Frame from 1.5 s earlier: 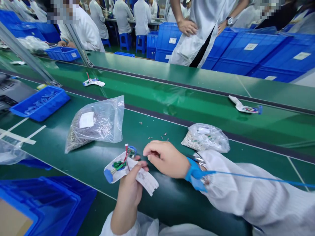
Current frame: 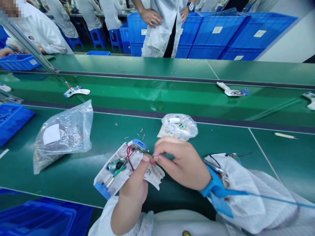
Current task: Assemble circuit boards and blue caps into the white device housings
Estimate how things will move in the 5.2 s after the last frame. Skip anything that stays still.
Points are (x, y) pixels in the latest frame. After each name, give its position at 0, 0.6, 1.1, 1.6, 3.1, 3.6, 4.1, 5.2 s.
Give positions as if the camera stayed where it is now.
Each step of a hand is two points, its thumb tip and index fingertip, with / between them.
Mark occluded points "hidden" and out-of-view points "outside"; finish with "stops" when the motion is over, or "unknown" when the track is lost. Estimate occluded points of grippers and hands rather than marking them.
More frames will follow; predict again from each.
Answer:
white housing with circuit board and blue cap: (128, 167) (147, 152) (147, 151) (148, 150) (171, 164) (199, 145) (179, 146) (170, 160)
left hand: (149, 155)/(146, 158) (153, 146)/(156, 145) (154, 146)/(159, 146) (156, 146)/(162, 147) (181, 170)/(186, 185) (147, 147)/(148, 148) (175, 160)/(173, 165) (169, 160)/(163, 151)
right hand: (157, 155)/(155, 162) (163, 170)/(163, 176) (165, 170)/(165, 177) (165, 170)/(168, 174) (176, 130)/(158, 137) (208, 172)/(178, 142) (186, 190)/(173, 172) (179, 140)/(171, 132)

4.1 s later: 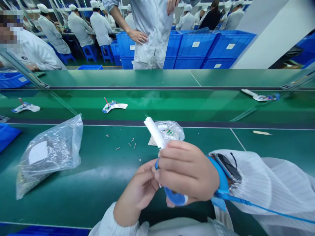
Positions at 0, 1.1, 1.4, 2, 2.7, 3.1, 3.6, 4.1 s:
white housing with circuit board and blue cap: (162, 154) (160, 161) (158, 160) (165, 165) (166, 170) (162, 170) (160, 158) (160, 157)
left hand: (161, 168)/(161, 173) (155, 168)/(150, 160) (152, 167)/(148, 156) (156, 176)/(149, 152) (155, 181)/(152, 154) (159, 179)/(149, 158) (153, 167)/(145, 151) (154, 169)/(148, 150)
right hand: (166, 197)/(155, 180) (164, 148)/(156, 141) (154, 167)/(154, 171) (159, 163)/(166, 176) (163, 167)/(171, 178) (166, 173)/(178, 184) (160, 163)/(159, 174) (165, 163)/(159, 172)

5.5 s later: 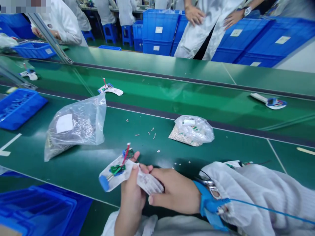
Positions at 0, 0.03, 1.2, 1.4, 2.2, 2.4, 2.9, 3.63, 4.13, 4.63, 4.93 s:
white housing with circuit board and blue cap: (130, 173) (125, 174) (143, 166) (153, 169) (159, 162) (160, 161) (161, 159) (180, 152) (175, 153) (172, 151) (174, 152)
left hand: (135, 163)/(136, 154) (130, 163)/(132, 154) (162, 164)/(160, 158) (166, 170)/(165, 166) (164, 164)/(159, 152) (165, 163)/(159, 151) (168, 164)/(161, 160) (174, 149)/(178, 155) (174, 147)/(179, 151) (170, 145)/(175, 148) (165, 146)/(175, 147)
right hand: (149, 193)/(147, 179) (147, 191)/(147, 181) (163, 167)/(150, 159) (167, 177)/(152, 162) (167, 170)/(166, 172) (168, 168)/(169, 172) (170, 167)/(170, 173) (180, 175)/(183, 184) (182, 174)/(185, 182) (178, 172)/(179, 172) (190, 178)/(182, 178)

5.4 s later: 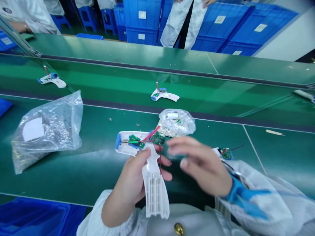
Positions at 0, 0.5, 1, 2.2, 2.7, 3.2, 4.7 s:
white housing with circuit board and blue cap: (146, 152) (170, 165) (174, 133) (166, 163) (162, 157) (170, 154) (166, 158)
left hand: (152, 146)/(160, 148) (159, 155)/(167, 169) (171, 154)/(166, 149) (167, 164)/(157, 155) (156, 152)/(149, 146) (159, 148)/(151, 137) (163, 160)/(152, 139)
right hand: (176, 157)/(166, 153) (157, 132)/(138, 137) (196, 111)/(183, 103) (169, 154)/(174, 163) (162, 156)/(158, 157) (176, 143)/(177, 155) (174, 152)/(181, 169)

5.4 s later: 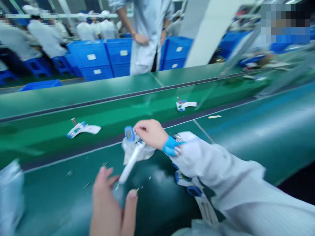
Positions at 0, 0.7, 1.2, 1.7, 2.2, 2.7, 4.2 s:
white housing with circuit board and blue cap: (132, 149) (160, 101) stops
white housing with circuit board and blue cap: (186, 105) (187, 101) (112, 209) outside outside outside outside
white housing with circuit board and blue cap: (84, 129) (84, 129) (84, 129) (97, 168) (119, 231) (123, 225) (123, 225)
right hand: (139, 129)/(136, 133) (187, 100)/(188, 101) (140, 214)/(130, 207) unknown

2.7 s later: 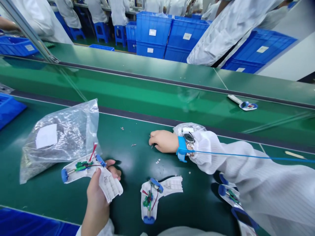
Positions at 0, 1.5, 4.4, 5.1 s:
white housing with circuit board and blue cap: (94, 170) (96, 170) (113, 172) (109, 173)
left hand: (100, 168)/(113, 162) (104, 165)/(115, 161) (115, 167)/(125, 167) (113, 167)/(123, 167)
right hand: (155, 144)/(151, 146) (151, 133)/(149, 134) (79, 129)/(80, 131) (129, 124)/(125, 122)

